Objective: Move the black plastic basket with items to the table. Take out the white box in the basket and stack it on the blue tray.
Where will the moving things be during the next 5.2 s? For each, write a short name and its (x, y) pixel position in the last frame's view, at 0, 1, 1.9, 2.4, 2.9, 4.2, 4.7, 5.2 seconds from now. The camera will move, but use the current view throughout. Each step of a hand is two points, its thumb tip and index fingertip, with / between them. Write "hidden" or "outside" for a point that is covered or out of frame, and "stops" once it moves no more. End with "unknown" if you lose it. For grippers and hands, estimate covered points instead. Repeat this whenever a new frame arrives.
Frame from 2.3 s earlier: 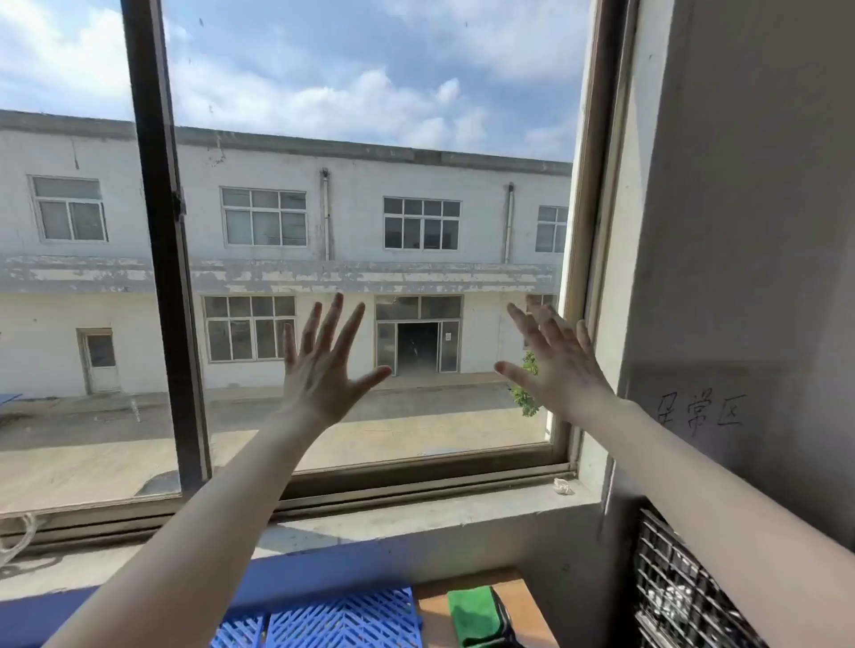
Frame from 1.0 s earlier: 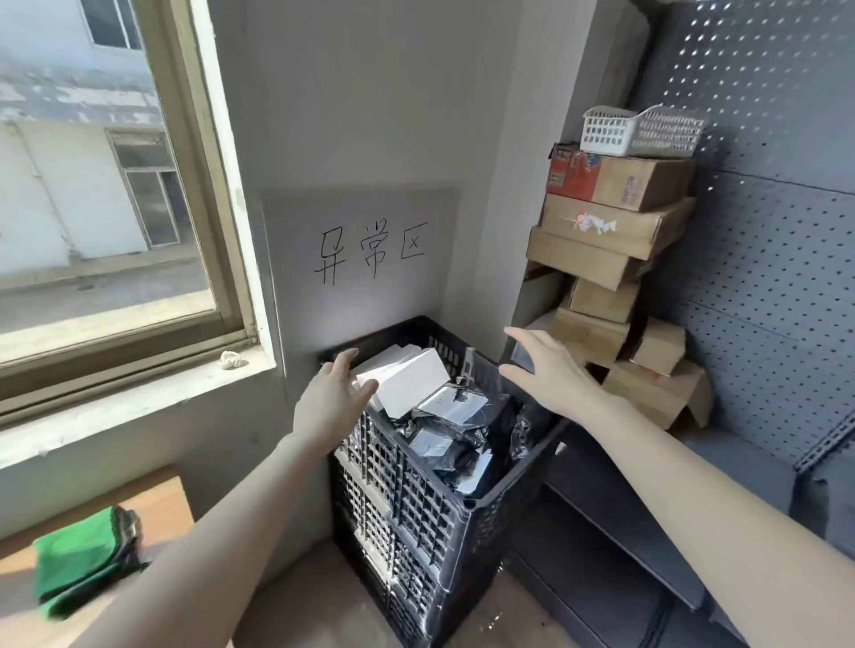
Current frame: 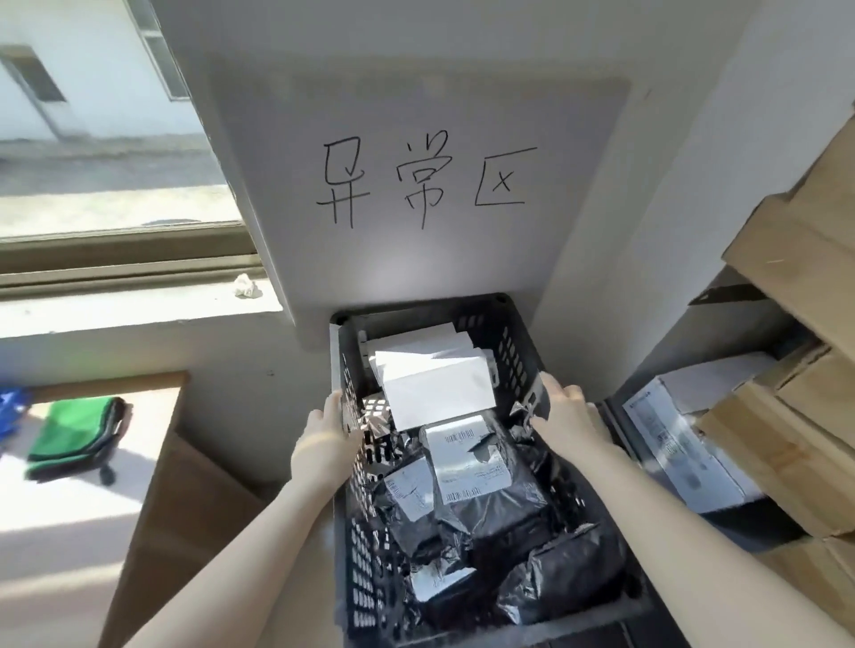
black plastic basket: (468, 481) (434, 506) outside outside outside outside stops
white box: (438, 391) (438, 391) (438, 391) (438, 391) (438, 391) outside outside hidden
left hand: (360, 422)/(339, 391) (261, 474)/(253, 426) unknown
right hand: (535, 415)/(545, 371) (522, 391)/(520, 358) outside outside outside outside outside outside

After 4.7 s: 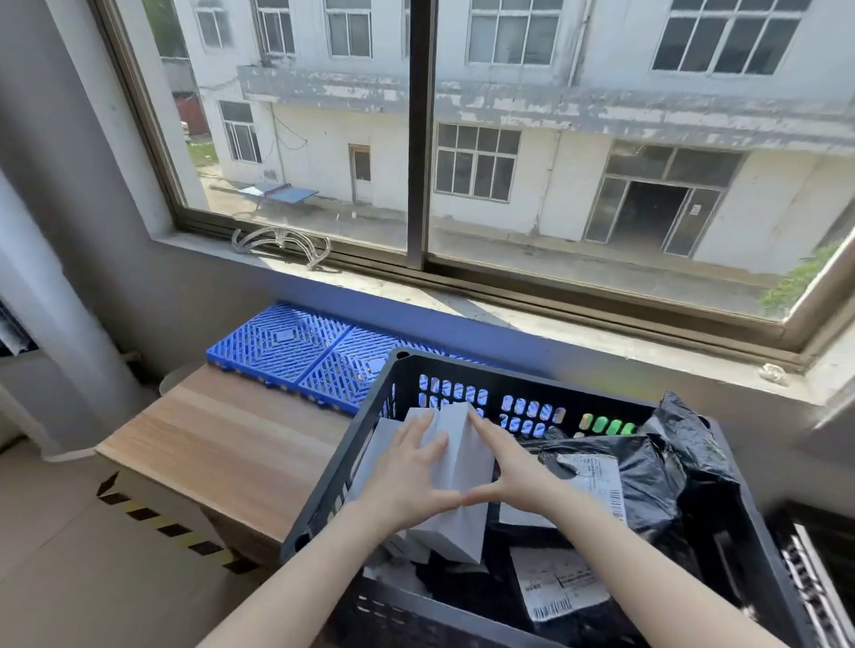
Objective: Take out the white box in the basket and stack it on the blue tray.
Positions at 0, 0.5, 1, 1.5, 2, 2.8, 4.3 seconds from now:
white box: (458, 481) (458, 460) (371, 346) (284, 312) (273, 302) (265, 318) (271, 316)
left hand: (467, 489)/(446, 423) (434, 460)/(434, 406) (327, 343)/(333, 310) (247, 308)/(253, 285) (247, 309)/(249, 286) (241, 324)/(249, 308) (267, 289)/(271, 285)
right hand: (457, 497)/(469, 405) (442, 463)/(480, 403) (365, 375)/(390, 326) (262, 340)/(291, 296) (252, 328)/(280, 295) (249, 330)/(273, 311) (278, 302)/(286, 294)

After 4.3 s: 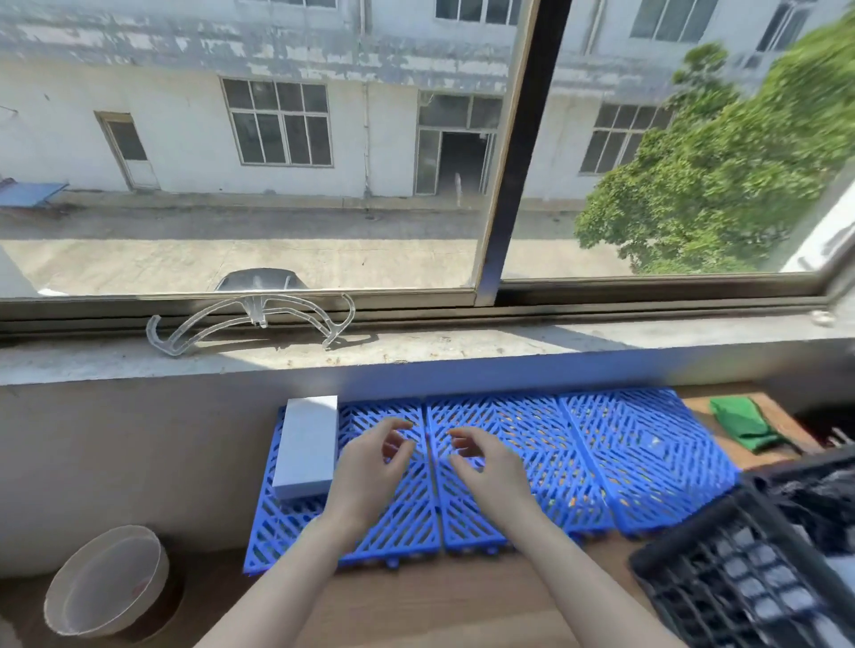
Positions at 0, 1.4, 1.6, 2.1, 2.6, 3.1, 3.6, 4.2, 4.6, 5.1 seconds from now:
white box: hidden outside outside outside (627, 536) (424, 469) (331, 439) (310, 438) (313, 431) (309, 427)
left hand: (410, 443)/(415, 432) outside outside outside (697, 636)/(642, 560) (465, 580)/(410, 462) (337, 506)/(310, 431) (301, 481)/(291, 425) (301, 471)/(292, 418) (292, 464)/(277, 409)
right hand: (452, 459)/(447, 437) outside outside outside (704, 601)/(703, 512) (453, 495)/(466, 442) (347, 502)/(355, 429) (309, 476)/(323, 423) (315, 471)/(324, 419) (337, 465)/(338, 408)

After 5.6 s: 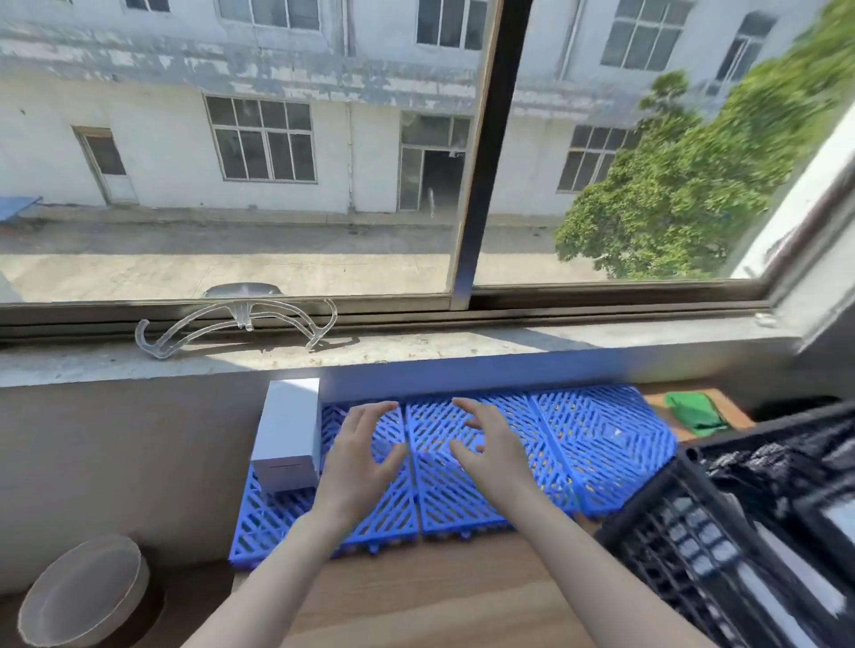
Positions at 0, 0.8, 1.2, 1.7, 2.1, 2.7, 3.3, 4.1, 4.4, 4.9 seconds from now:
white box with hang tab: outside outside outside outside outside outside (524, 481) (340, 422) (311, 427) (289, 410)
left hand: (402, 446)/(397, 408) (797, 513)/(798, 478) (784, 523)/(776, 488) outside/(815, 560) outside (829, 541)/(804, 455) (530, 532)/(475, 460) (343, 458)/(299, 411) (306, 461)/(280, 415) (259, 437)/(262, 400)
right hand: (453, 443)/(452, 403) (835, 562)/(819, 515) (793, 624)/(742, 523) (846, 624)/(799, 542) outside (842, 491)/(832, 435) (535, 510)/(523, 429) (370, 453)/(365, 395) (337, 462)/(338, 406) (303, 436)/(314, 399)

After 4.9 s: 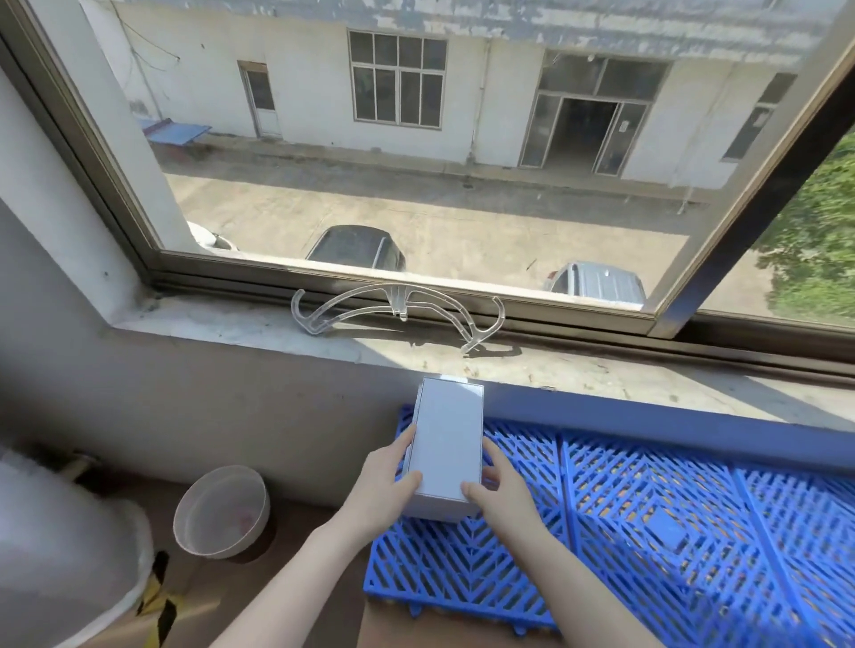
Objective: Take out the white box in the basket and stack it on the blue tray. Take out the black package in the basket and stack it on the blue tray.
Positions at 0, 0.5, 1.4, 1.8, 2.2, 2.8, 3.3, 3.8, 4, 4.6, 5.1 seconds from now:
white box with hang tab: (448, 441) (442, 424) (445, 435) stops
left hand: (416, 475)/(419, 421) (414, 455)/(412, 411) (416, 465)/(413, 425) (474, 459)/(481, 429) outside outside outside outside outside outside outside
right hand: (465, 484)/(478, 434) (458, 460)/(476, 425) (467, 469)/(485, 440) (556, 479)/(554, 456) outside outside outside outside outside unknown

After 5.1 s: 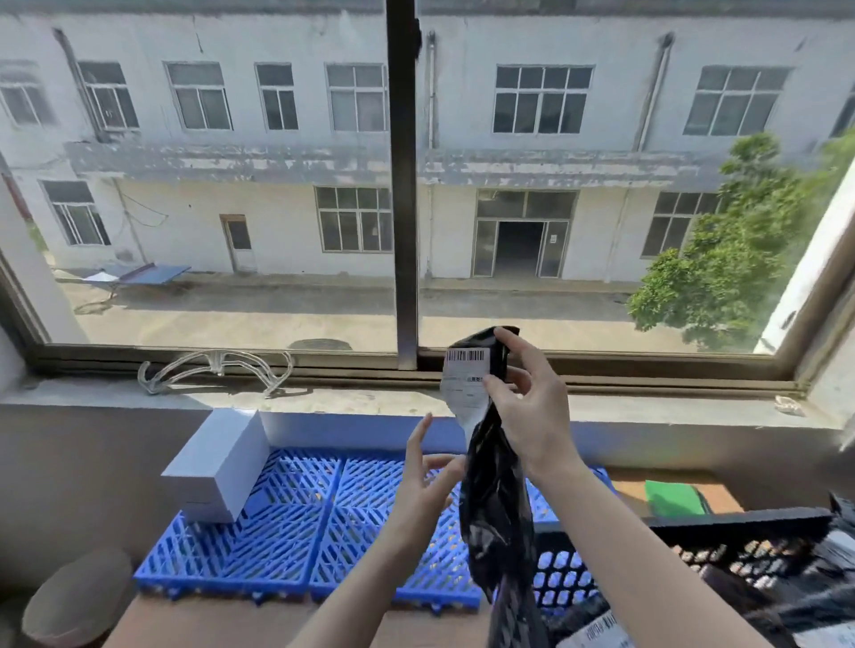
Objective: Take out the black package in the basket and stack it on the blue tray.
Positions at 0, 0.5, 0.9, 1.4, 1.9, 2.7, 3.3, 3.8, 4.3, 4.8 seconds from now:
small black package with label: (490, 468) (382, 441) (370, 445) (366, 477) (369, 484) (368, 491) stops
large black package with torn label: outside outside outside outside outside outside outside outside (839, 644) (658, 457)
left hand: (472, 457)/(436, 410) (384, 430)/(371, 404) (360, 449)/(345, 424) (360, 485)/(346, 458) (358, 522)/(357, 497) (382, 491)/(389, 467) (599, 535)/(602, 512) outside outside (711, 533)/(655, 426)
right hand: (486, 378)/(491, 331) (401, 379)/(407, 349) (374, 437)/(397, 396) (386, 494)/(392, 464) (368, 523)/(372, 496) (417, 458)/(425, 436) (643, 515)/(643, 486) outside outside (738, 475)/(776, 423)

